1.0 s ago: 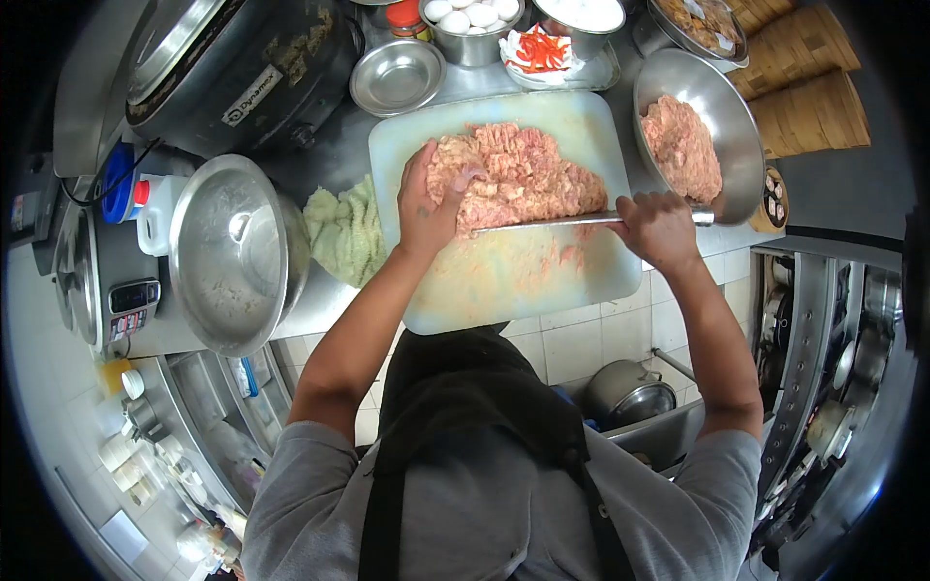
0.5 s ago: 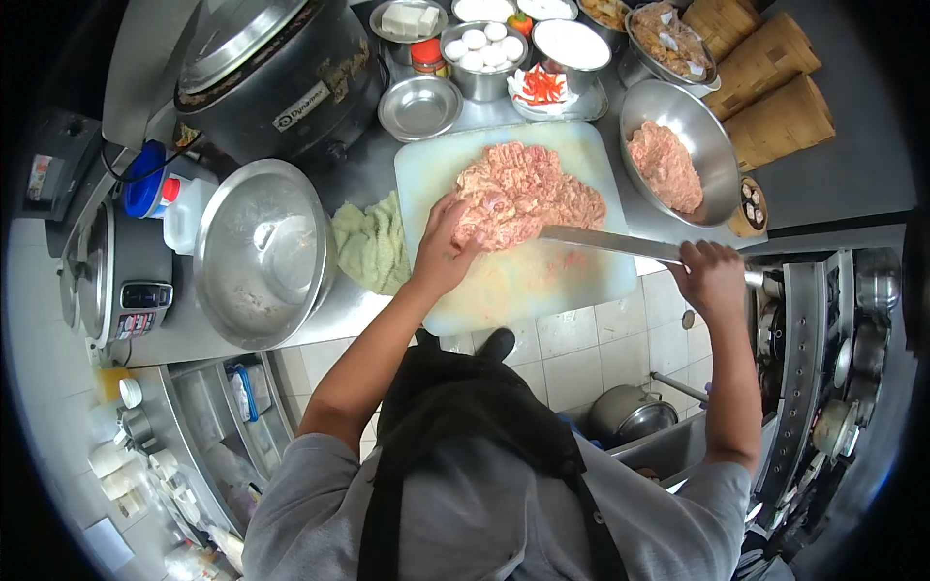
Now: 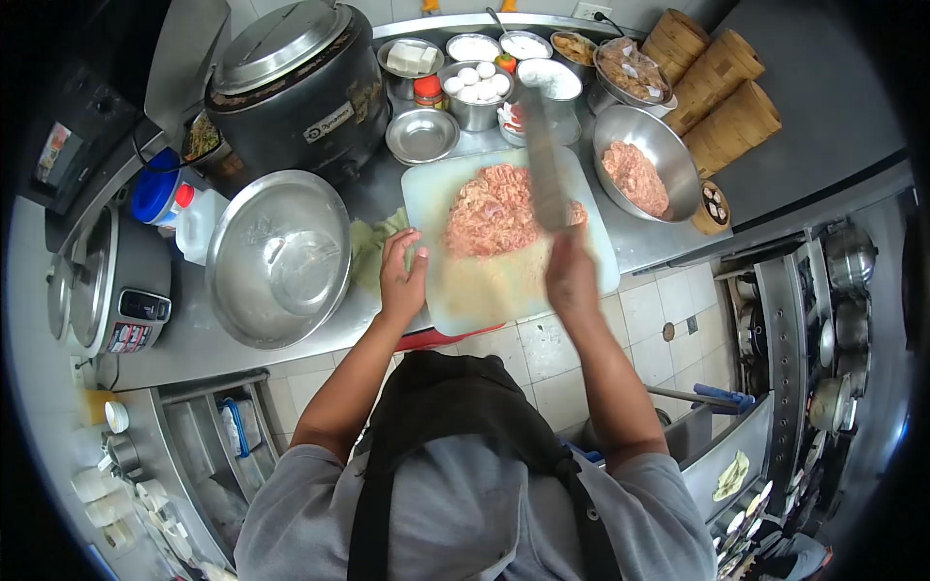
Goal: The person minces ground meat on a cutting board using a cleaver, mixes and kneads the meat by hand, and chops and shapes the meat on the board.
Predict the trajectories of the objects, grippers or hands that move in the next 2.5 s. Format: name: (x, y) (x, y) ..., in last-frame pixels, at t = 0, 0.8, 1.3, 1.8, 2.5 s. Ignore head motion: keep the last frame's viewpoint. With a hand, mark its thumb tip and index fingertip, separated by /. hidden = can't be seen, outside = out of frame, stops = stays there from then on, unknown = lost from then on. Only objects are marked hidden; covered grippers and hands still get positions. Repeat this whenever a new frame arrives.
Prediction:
steel meat cleaver: (546, 174) (536, 160) (545, 140) (589, 168) (541, 274)
left hand: (426, 252)/(422, 237) (427, 273)/(427, 262) (413, 279)/(413, 271) (402, 282)/(403, 273) (400, 280)/(400, 271)
right hand: (558, 241)/(563, 233) (563, 220)/(568, 223) (564, 210)/(567, 213) (598, 247)/(606, 246) (564, 295)/(572, 297)

